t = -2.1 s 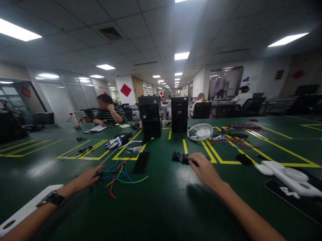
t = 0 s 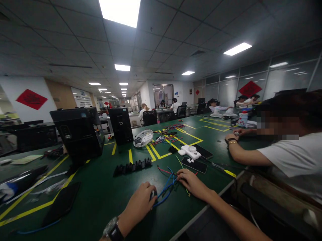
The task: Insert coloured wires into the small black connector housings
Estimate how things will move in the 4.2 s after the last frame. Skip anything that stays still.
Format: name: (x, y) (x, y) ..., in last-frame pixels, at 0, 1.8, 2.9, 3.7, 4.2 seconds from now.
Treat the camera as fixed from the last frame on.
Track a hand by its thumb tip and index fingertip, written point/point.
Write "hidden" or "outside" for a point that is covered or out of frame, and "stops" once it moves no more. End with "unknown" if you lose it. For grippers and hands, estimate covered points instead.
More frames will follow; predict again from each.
black connector housing: hidden (107, 195) (105, 189) (108, 191) (108, 190)
red wire: (164, 171) (173, 174) stops
green wire: (173, 177) (175, 165) stops
blue wire: (43, 228) outside hidden hidden hidden
pair of blue wires: (166, 189) (170, 185) stops
left hand: (156, 197)/(157, 193) outside (103, 194)/(102, 184) (107, 196)/(111, 182) (107, 196)/(113, 182)
right hand: (180, 181)/(176, 183) (115, 189)/(111, 185) (116, 184)/(114, 188) stops

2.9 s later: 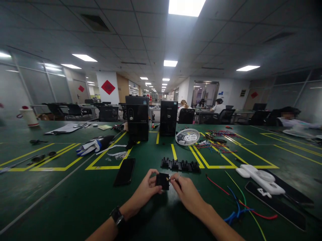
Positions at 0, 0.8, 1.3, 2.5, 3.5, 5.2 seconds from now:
black connector housing: (163, 181) (164, 184) (165, 184) (165, 185) (163, 182) (152, 162)
left hand: (163, 187)/(160, 174) (165, 191)/(167, 176) (165, 190)/(168, 177) (166, 190)/(169, 178) (164, 190)/(168, 173) (153, 153)/(155, 157)
right hand: (172, 181)/(170, 184) (171, 184)/(171, 188) (172, 183)/(171, 187) (172, 183)/(170, 187) (171, 184)/(173, 191) (177, 185)/(174, 184)

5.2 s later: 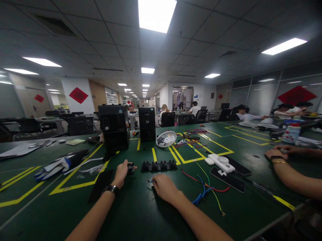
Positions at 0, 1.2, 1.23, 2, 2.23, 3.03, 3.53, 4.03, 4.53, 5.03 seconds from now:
black connector housing: (130, 168) (124, 156) (124, 157) hidden hidden (120, 171) stops
black connector housing: (145, 167) (145, 167) (145, 167) (134, 155) (138, 148) (141, 178) (144, 181) (144, 181) (144, 180) (142, 177)
red wire: (204, 185) (204, 185) (204, 185) (204, 185) (204, 185) (190, 173) (174, 186) (175, 186) (177, 186) (175, 179)
left hand: (130, 159)/(133, 163) (132, 158)/(131, 159) (134, 158)/(133, 158) (140, 158)/(138, 150) (143, 152)/(142, 144) (146, 179)/(136, 166) (142, 180)/(141, 171) (144, 181)/(143, 171) (146, 182)/(144, 171) (135, 171)/(133, 165)
right hand: (154, 183)/(153, 183) (159, 182)/(156, 184) (159, 182)/(156, 184) (153, 181)/(150, 180) (114, 196)/(117, 184) (165, 165)/(164, 164) (150, 180)/(144, 174) (149, 182)/(144, 173) (150, 183)/(142, 178) (147, 179)/(144, 178)

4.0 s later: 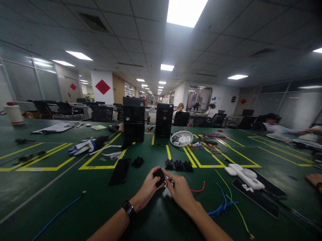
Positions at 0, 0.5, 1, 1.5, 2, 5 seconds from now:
black connector housing: (159, 177) (160, 176) (159, 173) (160, 183) (150, 177) (145, 165)
red wire: (195, 191) (198, 192) (198, 184) (151, 155) (93, 184) (93, 184)
left hand: (161, 178)/(160, 167) (164, 179)/(161, 167) (156, 166)/(154, 159) (159, 171)/(163, 174) (146, 166)/(152, 169) outside
right hand: (168, 180)/(163, 170) (169, 181)/(161, 174) (167, 176)/(163, 175) (152, 156)/(153, 157) (140, 179)/(141, 166) (143, 167)/(143, 163)

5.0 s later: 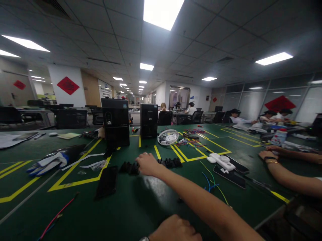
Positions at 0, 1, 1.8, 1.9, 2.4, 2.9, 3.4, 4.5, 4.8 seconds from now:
black connector housing: (161, 163) (147, 186) (152, 186) (151, 186) (150, 185) (148, 183) (146, 181) (152, 183) (150, 180)
green wire: (211, 174) (211, 174) (223, 172) (214, 168) (189, 180) (176, 178) (182, 180) (186, 185) (184, 185)
left hand: outside (148, 175)/(154, 173) (153, 174)/(155, 174) (152, 174)/(155, 174) (150, 173)/(154, 173) (147, 173)/(151, 172) (142, 171)/(145, 172) (148, 174)/(151, 172) (146, 172)/(151, 171)
right hand: (133, 171)/(133, 167) (187, 178)/(184, 167) (212, 157)/(211, 156) (208, 153)/(206, 151) (193, 168)/(192, 168) (177, 170)/(177, 171) (158, 174)/(154, 170) (159, 181)/(152, 173) (157, 180)/(151, 173)

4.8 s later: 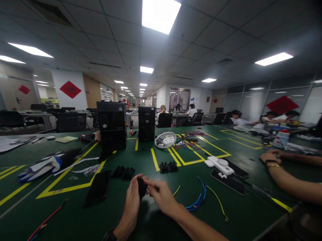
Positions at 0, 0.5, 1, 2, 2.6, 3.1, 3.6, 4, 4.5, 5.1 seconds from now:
black connector housing: (142, 187) (136, 191) (134, 191) (105, 182) (143, 203) (134, 191) (140, 176) (137, 174) stops
black connector housing: (164, 167) (164, 167) (164, 167) (164, 167) (164, 167) (164, 167) (164, 167) (164, 167) (160, 168) (143, 191)
green wire: (176, 192) (171, 193) (168, 187) (162, 173) (87, 206) outside stops
left hand: (136, 178)/(142, 176) (132, 181)/(138, 180) (133, 183)/(136, 179) (105, 176)/(110, 172) (146, 180)/(156, 189) (128, 175)/(139, 177) (155, 197)/(157, 198) (156, 197)/(160, 204) (148, 182)/(150, 183) (139, 179)/(146, 179)
right hand: (147, 186)/(141, 179) (143, 193)/(136, 183) (142, 191)/(142, 187) (129, 183)/(129, 179) outside/(2, 230) (139, 203)/(135, 180) (143, 179)/(142, 166) (143, 175)/(141, 160) (163, 174)/(157, 159) (181, 203)/(174, 190)

